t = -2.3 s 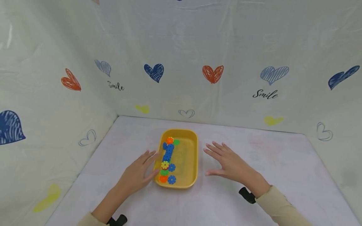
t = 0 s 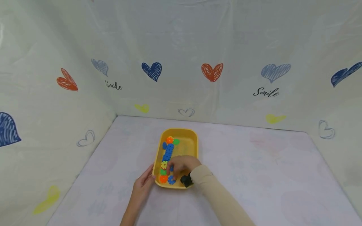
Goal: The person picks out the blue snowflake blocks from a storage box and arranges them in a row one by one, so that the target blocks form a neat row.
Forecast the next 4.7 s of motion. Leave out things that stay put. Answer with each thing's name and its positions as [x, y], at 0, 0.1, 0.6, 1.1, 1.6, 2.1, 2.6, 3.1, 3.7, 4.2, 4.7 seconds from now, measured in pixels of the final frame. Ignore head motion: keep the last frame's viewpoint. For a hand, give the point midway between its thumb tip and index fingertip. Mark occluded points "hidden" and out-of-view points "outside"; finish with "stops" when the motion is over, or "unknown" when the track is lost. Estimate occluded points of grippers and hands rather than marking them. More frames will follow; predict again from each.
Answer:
blue snowflake block: [171, 180] [171, 180] [171, 180] [171, 175] [172, 175] [172, 174] [176, 168] [190, 150] [209, 153] [211, 157] [210, 158]
right hand: [168, 179] [168, 179] [170, 178] [170, 175] [171, 175] [171, 176] [176, 169] [191, 151] [210, 153] [213, 158] [212, 159]

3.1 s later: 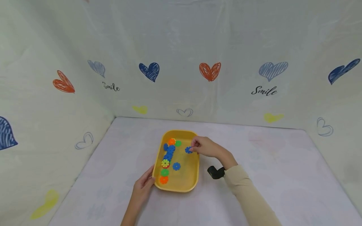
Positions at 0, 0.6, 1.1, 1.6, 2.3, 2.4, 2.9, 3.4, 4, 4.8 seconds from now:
blue snowflake block: [189, 150] [208, 152] [211, 157] stops
right hand: [190, 151] [210, 153] [213, 157] [212, 158] [211, 158] [211, 158] [211, 150] [192, 150] [174, 162] [172, 171]

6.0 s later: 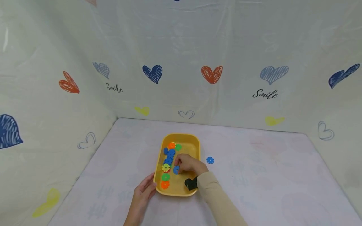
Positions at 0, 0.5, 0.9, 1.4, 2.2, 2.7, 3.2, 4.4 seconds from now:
blue snowflake block: [176, 169] [177, 170] [179, 161] [194, 155] [213, 157] [219, 160] stops
right hand: [175, 171] [175, 169] [177, 161] [193, 155] [214, 156] [220, 160] stops

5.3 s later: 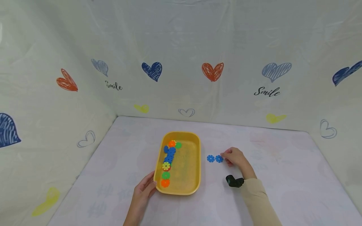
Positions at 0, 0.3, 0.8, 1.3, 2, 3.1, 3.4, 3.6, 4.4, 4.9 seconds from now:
blue snowflake block: [170, 158] [170, 158] [170, 158] [170, 158] [170, 158] [171, 158] [171, 159] [172, 159] [172, 160] [177, 154]
right hand: [223, 157] [219, 151] [198, 149] [179, 156] [167, 162] [166, 162] [167, 163] [168, 162] [172, 161] [178, 154]

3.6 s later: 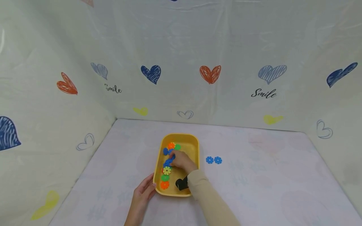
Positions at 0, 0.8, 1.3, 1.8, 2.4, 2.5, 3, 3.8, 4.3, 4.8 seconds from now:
blue snowflake block: [171, 160] [172, 161] [176, 155] [193, 152] [216, 154] [219, 155] [225, 159] stops
right hand: [167, 164] [171, 163] [177, 155] [196, 153] [219, 156] [222, 157] [228, 161] [230, 164] stops

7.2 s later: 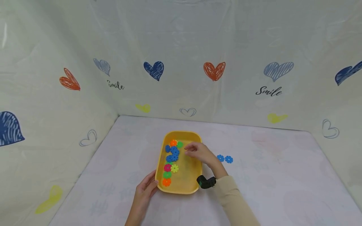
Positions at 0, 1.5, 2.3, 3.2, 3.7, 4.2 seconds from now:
right hand: [183, 152] [172, 158] [172, 159] [174, 157] [174, 157] [172, 154]

